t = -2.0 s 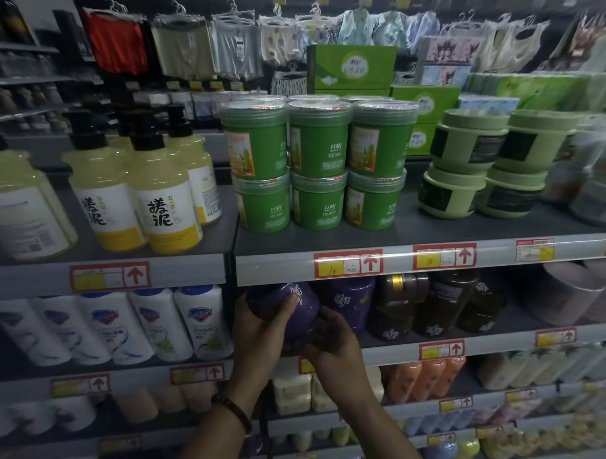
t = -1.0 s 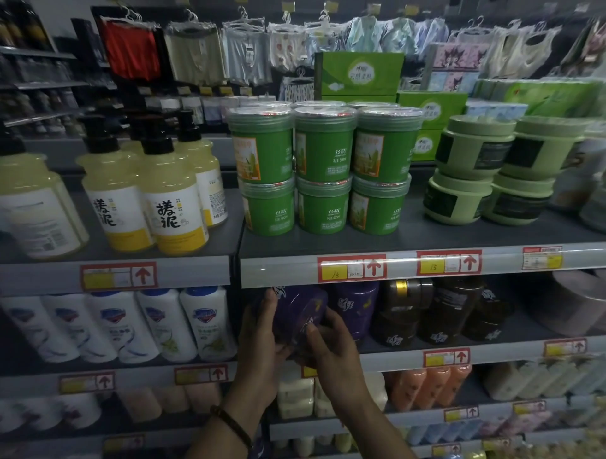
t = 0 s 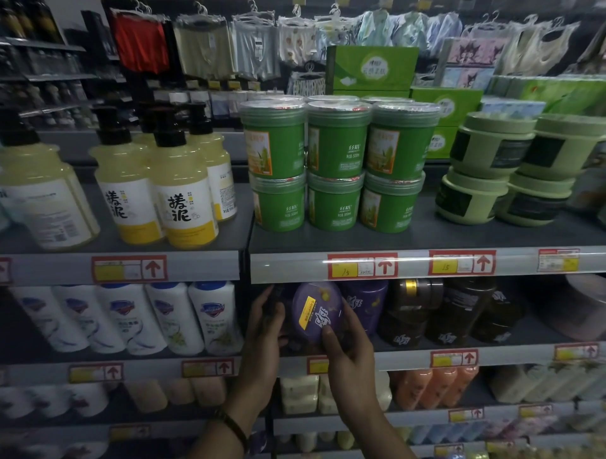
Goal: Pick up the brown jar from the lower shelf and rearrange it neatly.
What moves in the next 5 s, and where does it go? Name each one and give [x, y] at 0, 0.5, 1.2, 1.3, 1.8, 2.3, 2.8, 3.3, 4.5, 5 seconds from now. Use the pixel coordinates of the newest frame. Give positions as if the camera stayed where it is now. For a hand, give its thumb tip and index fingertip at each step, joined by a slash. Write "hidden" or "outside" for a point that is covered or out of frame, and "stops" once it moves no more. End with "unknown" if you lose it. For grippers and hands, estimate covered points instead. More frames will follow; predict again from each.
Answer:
purple jar: [312, 311] [314, 310] [308, 305] stops
left hand: [279, 303]/[277, 285] [279, 293]/[279, 285] [277, 294]/[288, 296] [277, 296]/[289, 298] [272, 297]/[273, 295] [263, 293]/[273, 281] [267, 299]/[280, 286] [274, 308]/[278, 287] [270, 296]/[289, 286] [276, 306]/[286, 288]
right hand: [326, 329]/[337, 301] [324, 338]/[338, 300] [303, 336]/[331, 288] [298, 338]/[327, 288] [299, 353]/[321, 306] [291, 360]/[315, 311] [293, 357]/[315, 306] [300, 354]/[317, 305] [303, 360]/[320, 308] [313, 358]/[324, 309]

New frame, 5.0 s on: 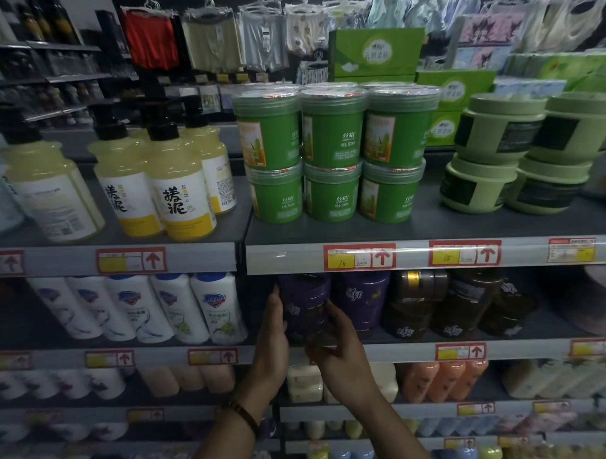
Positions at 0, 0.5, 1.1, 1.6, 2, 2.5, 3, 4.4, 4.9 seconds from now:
left hand: [273, 297]/[284, 279] [272, 300]/[282, 283] [274, 303]/[282, 290] [270, 302]/[282, 289] [277, 312]/[279, 303] [355, 338]/[347, 312] [338, 316]/[347, 298] [348, 309]/[358, 299] [344, 315]/[357, 304]
right hand: [311, 348]/[323, 300] [311, 351]/[324, 302] [305, 359]/[325, 302] [296, 363]/[321, 305] [319, 357]/[325, 319] [372, 347]/[383, 314] [379, 350]/[379, 308] [375, 360]/[375, 311] [377, 363]/[373, 308]

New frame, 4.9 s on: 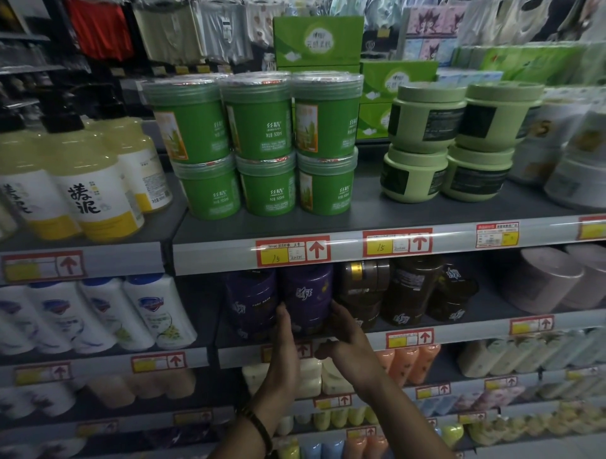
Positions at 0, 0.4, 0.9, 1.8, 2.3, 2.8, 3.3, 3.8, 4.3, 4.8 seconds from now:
purple jar: [307, 290] [304, 289] [303, 290] [304, 284] [302, 289] [302, 294] [300, 300] [303, 310] stops
left hand: [285, 310]/[301, 299] [281, 313]/[298, 301] [278, 310]/[282, 291] [293, 287]/[287, 270] [287, 293]/[283, 275] [304, 291]/[302, 286] [301, 306]/[302, 304] [279, 307]/[319, 333] [271, 304]/[328, 341] [270, 312]/[320, 356]
right hand: [319, 357]/[320, 302] [319, 357]/[317, 301] [317, 341]/[328, 294] [301, 306]/[309, 267] [304, 326]/[308, 278] [305, 338]/[319, 284] [314, 337]/[328, 296] [320, 343]/[337, 294] [319, 343]/[333, 300] [319, 328]/[327, 297]

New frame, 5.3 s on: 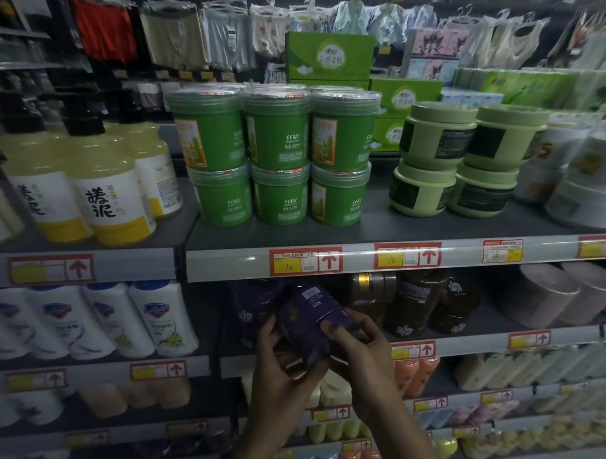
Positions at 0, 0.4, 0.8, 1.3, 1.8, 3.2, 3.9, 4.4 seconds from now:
purple jar: [314, 321] [316, 316] [320, 315] [319, 304] [315, 302] [311, 297] [312, 297] [316, 297]
left hand: [326, 366]/[286, 311] [318, 346]/[292, 307] [315, 323]/[309, 313] [313, 324]/[310, 311] [306, 330]/[305, 318] [307, 328]/[288, 301] [304, 316]/[293, 279] [308, 300]/[307, 286]
right hand: [324, 330]/[335, 312] [323, 335]/[339, 309] [318, 360]/[338, 303] [318, 342]/[344, 293] [317, 333]/[342, 288] [311, 340]/[332, 294] [313, 343]/[329, 296] [318, 346]/[332, 297]

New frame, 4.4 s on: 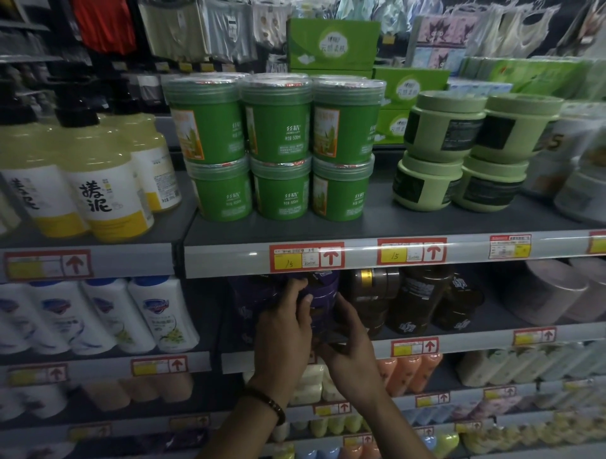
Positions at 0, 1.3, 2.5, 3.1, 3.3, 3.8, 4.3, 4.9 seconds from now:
left hand: [309, 296]/[308, 283] [299, 298]/[300, 266] [316, 295]/[313, 285] [313, 295]/[313, 285] [315, 298]/[311, 279] [371, 329]/[361, 297] [381, 323]/[352, 280] [377, 326]/[351, 282]
right hand: [320, 342]/[334, 293] [337, 350]/[340, 299] [339, 347]/[339, 291] [331, 352]/[338, 292] [333, 350]/[340, 296] [388, 325]/[399, 297] [395, 325]/[400, 284] [394, 319]/[396, 289]

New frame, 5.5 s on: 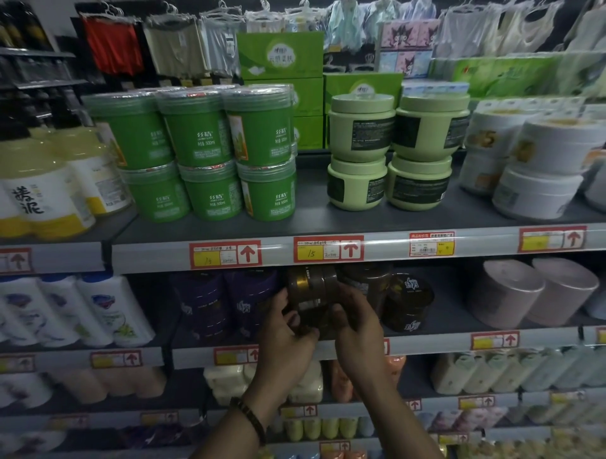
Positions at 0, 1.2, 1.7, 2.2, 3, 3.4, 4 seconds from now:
left hand: [316, 329]/[300, 287] [326, 357]/[283, 297] [320, 354]/[297, 305] [322, 348]/[291, 299] [322, 337]/[291, 286] [316, 324]/[287, 272] [322, 328]/[291, 278]
right hand: [338, 307]/[334, 283] [328, 301]/[325, 277] [325, 303]/[316, 278] [337, 321]/[318, 275] [340, 335]/[335, 295] [337, 339]/[337, 295] [335, 339]/[334, 291]

